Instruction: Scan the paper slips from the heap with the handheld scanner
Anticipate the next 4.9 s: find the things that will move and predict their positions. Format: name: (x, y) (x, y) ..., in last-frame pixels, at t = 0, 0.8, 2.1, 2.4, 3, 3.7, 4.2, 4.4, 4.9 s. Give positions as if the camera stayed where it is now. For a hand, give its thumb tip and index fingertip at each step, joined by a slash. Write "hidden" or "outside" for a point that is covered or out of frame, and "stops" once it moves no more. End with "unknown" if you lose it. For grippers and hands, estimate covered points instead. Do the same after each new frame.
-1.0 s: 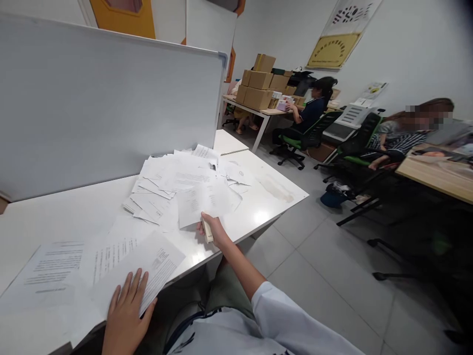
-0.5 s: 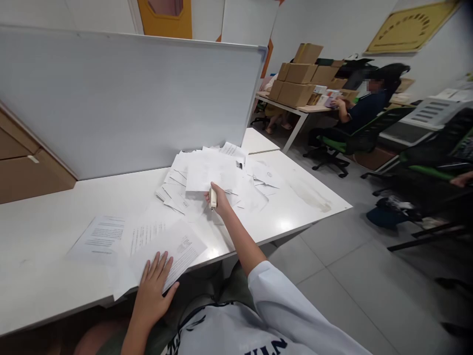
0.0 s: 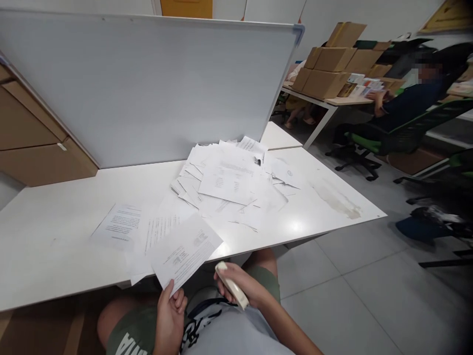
cream stapler-like handheld scanner: (232, 286) (203, 284) (205, 261) (207, 263) (278, 271) (219, 276) (214, 303) (208, 304) (185, 326)
white paper slip with small text blocks: (185, 252) (181, 228) (193, 223) (192, 229) (220, 154) (221, 178) stops
white paper slip with long text lines: (159, 233) (159, 233) (159, 233) (159, 233) (154, 241) (150, 248) (114, 268) (127, 261) (167, 271)
left hand: (180, 279)/(175, 287) (177, 254)/(173, 246) (196, 243)/(201, 248) (184, 233)/(185, 228) (222, 153)/(215, 151) (166, 260)/(163, 249) (107, 304)/(122, 280) (118, 308)/(126, 286) (164, 313)/(174, 295)
right hand: (219, 265)/(216, 276) (198, 278)/(191, 277) (199, 247)/(194, 263) (198, 252)/(195, 264) (283, 259)/(267, 261) (210, 283)/(211, 274) (205, 313)/(208, 306) (195, 303)/(200, 299) (176, 310)/(172, 319)

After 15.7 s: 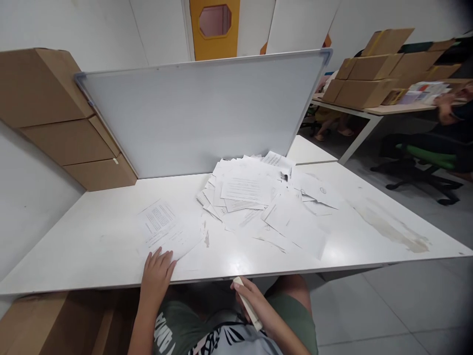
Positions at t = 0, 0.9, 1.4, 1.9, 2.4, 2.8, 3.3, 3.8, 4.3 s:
cream stapler-like handheld scanner: (247, 303) (232, 311) (231, 312) (233, 310) (230, 310) (231, 312) (231, 313) (225, 305) (226, 308)
white paper slip with printed form: (177, 242) (211, 260) stops
left hand: (172, 262)/(173, 254) (200, 292)/(214, 275) (203, 291)/(216, 275) (202, 292)/(216, 274) (203, 292)/(216, 275) (210, 293)/(216, 274) (210, 292)/(216, 274) (209, 289)/(216, 274) (201, 291)/(216, 274)
right hand: (233, 282)/(233, 289) (221, 286)/(216, 296) (220, 286)/(216, 295) (226, 285)/(220, 292) (221, 290)/(217, 296) (221, 293)/(219, 299) (219, 289)/(220, 298) (216, 280)/(216, 303) (218, 285)/(216, 305)

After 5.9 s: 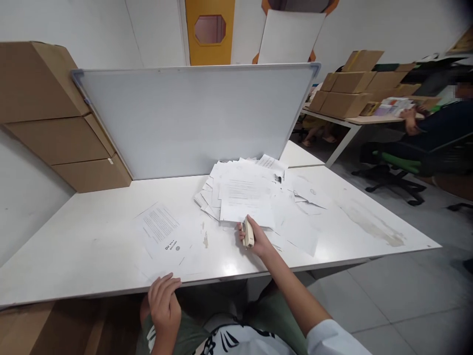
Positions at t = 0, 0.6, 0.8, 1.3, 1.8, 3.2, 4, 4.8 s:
cream stapler-like handheld scanner: (248, 234) (258, 256) (255, 258) (252, 256) (251, 262) (255, 258) (241, 245) (225, 224)
white paper slip with printed form: (246, 210) (262, 205) stops
white receipt slip marked 220.00: (169, 251) (169, 251) (169, 251) (174, 249) (224, 231) (229, 232) (227, 221) (200, 210)
left hand: (171, 293)/(183, 288) (182, 297)/(182, 280) (174, 291)/(167, 269) (177, 284)/(187, 267) (217, 267)/(234, 251) (234, 270)/(242, 264) (198, 229)/(189, 219) (191, 207)/(187, 203)
right hand: (246, 214)/(243, 222) (266, 242)/(258, 242) (265, 241)/(256, 241) (259, 237)/(249, 240) (247, 241)/(238, 254) (247, 235)/(243, 261) (238, 228)/(234, 248) (219, 209)/(218, 225)

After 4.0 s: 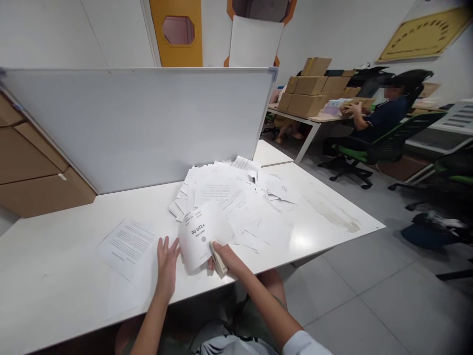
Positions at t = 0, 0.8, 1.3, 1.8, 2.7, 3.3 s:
cream stapler-like handheld scanner: (218, 259) (201, 237) (204, 236) (204, 229) (205, 238) (194, 291)
white receipt slip marked 220.00: (203, 235) (176, 225) (175, 223) (189, 207) (211, 181) (211, 181)
white paper slip with dense paragraphs: (127, 247) (127, 247) (127, 247) (127, 247) (136, 213) (148, 249)
left hand: (172, 249)/(162, 237) (164, 223)/(161, 218) (160, 221)/(155, 217) unknown
right hand: (213, 241)/(211, 264) (194, 222)/(195, 239) (193, 226)/(191, 234) (196, 226)/(192, 230) (195, 233)/(196, 233) (184, 271)/(179, 288)

